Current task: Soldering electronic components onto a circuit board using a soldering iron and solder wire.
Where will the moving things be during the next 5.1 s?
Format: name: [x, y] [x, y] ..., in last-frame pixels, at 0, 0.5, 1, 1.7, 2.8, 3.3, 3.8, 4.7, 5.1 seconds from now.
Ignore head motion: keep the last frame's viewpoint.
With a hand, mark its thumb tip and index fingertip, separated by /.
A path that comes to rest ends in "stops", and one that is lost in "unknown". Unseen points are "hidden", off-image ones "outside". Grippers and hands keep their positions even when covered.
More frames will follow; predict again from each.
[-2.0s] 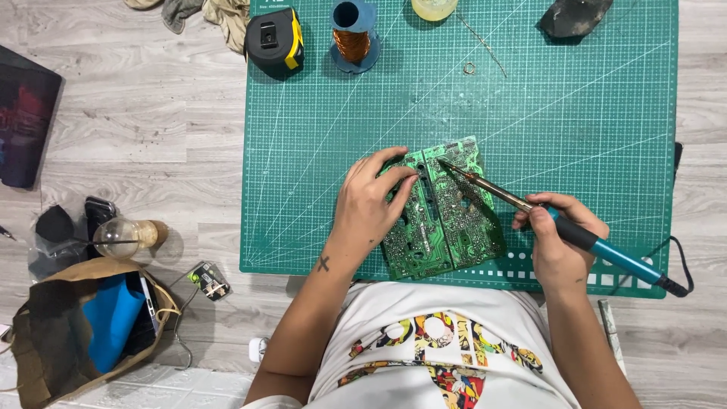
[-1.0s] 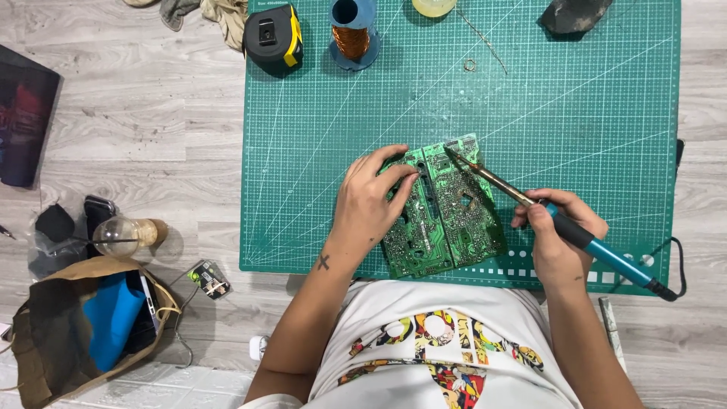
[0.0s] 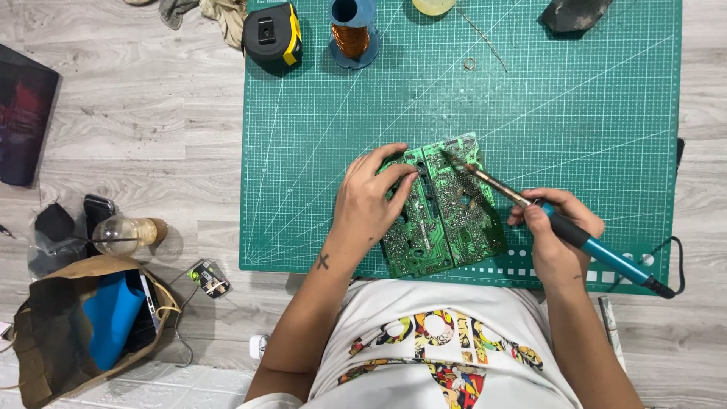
right hand: [526, 208]/[529, 190] [529, 210]/[528, 195] [532, 211]/[531, 195] [518, 222]/[528, 200] [524, 219]/[528, 199] [522, 216]/[528, 194] [529, 213]/[535, 192] [527, 216]/[531, 200] [533, 215]/[535, 193]

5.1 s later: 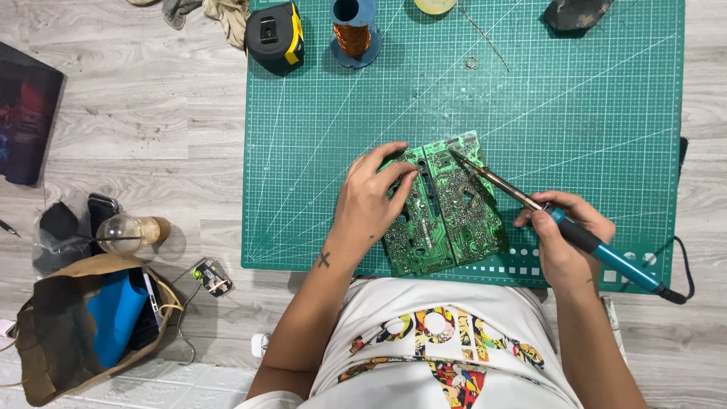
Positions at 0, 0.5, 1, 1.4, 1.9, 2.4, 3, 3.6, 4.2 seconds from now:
right hand: [535, 216]/[537, 194] [533, 216]/[536, 194] [534, 214]/[536, 194] [534, 215]/[538, 196] [535, 214]/[537, 194] [546, 209]/[545, 195] [543, 214]/[543, 197] [540, 215]/[538, 199] [549, 208]/[545, 194]

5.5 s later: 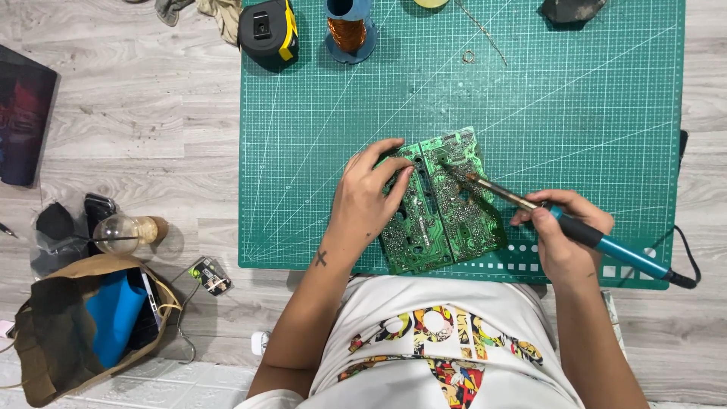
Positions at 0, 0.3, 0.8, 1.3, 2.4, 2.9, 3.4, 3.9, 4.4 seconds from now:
teal soldering iron: [567, 224] [568, 222] [571, 219] [571, 218] [566, 212] [592, 167] [618, 71] [612, 46] [586, 47]
green circuit board: [437, 201] [437, 202] [437, 200] [437, 199] [442, 192] [431, 173] [430, 196] stops
left hand: [407, 170]/[408, 164] [407, 171]/[408, 165] [408, 170]/[409, 163] [407, 171]/[408, 164] [410, 161]/[411, 156] [405, 144]/[406, 137] [409, 108]/[410, 101] [420, 85]/[422, 71] [425, 81]/[428, 74]
right hand: [535, 214]/[532, 195] [539, 209]/[535, 193] [540, 205]/[539, 188] [538, 204]/[539, 187] [526, 195]/[528, 182] [560, 149]/[553, 129] [601, 45]/[588, 51] [588, 23]/[578, 30] [558, 29]/[550, 34]

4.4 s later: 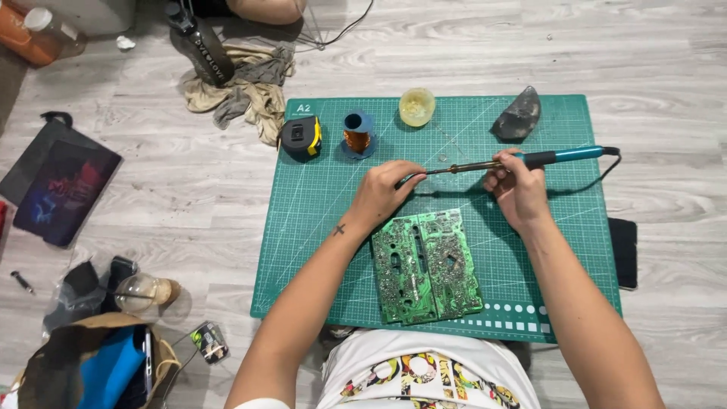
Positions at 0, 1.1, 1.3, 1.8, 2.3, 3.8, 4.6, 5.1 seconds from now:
teal soldering iron: [519, 161] [540, 154] [540, 154] [540, 155] [533, 152] [483, 159] stops
left hand: [421, 176]/[423, 172] [418, 172]/[420, 172] [407, 168]/[420, 165] [412, 176]/[425, 173] [424, 195]/[425, 189] [435, 190]/[441, 177] [421, 189]/[424, 173] [432, 190]/[436, 185]
right hand: [503, 154]/[499, 157] [525, 144]/[520, 148] [528, 145]/[522, 147] [527, 145]/[521, 148] [528, 142]/[523, 143] [445, 186]/[444, 183] [447, 183]/[450, 179] [440, 187]/[443, 183]

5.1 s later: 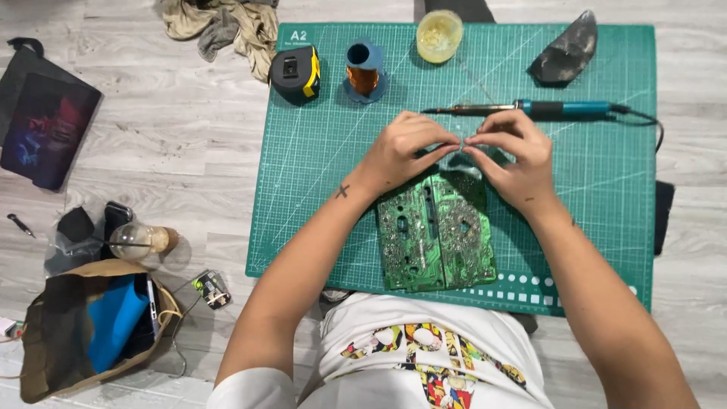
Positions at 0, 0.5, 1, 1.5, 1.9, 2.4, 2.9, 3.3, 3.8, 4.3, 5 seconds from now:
right hand: [466, 143]/[470, 138] [471, 142]/[474, 142] [472, 144]/[472, 144] [474, 144]/[475, 144] [474, 145]/[475, 145] [471, 150]/[472, 151] stops

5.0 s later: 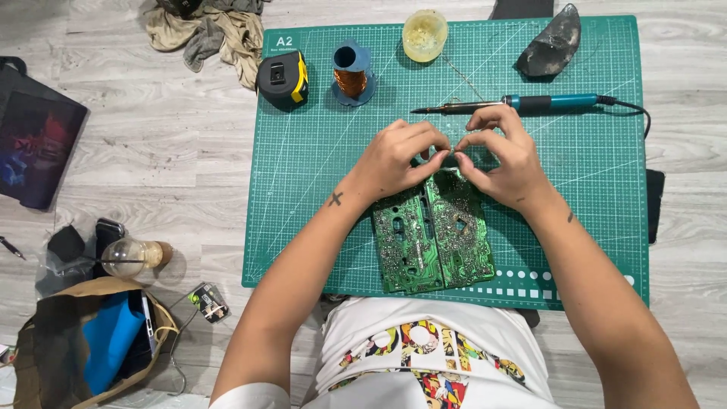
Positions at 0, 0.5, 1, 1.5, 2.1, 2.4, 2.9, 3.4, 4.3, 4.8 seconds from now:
left hand: [446, 151]/[449, 147] [447, 154]/[450, 149] [439, 151]/[440, 157] [443, 154]/[449, 148] [438, 154]/[442, 151] [439, 153]/[440, 159] [439, 151]/[445, 150] stops

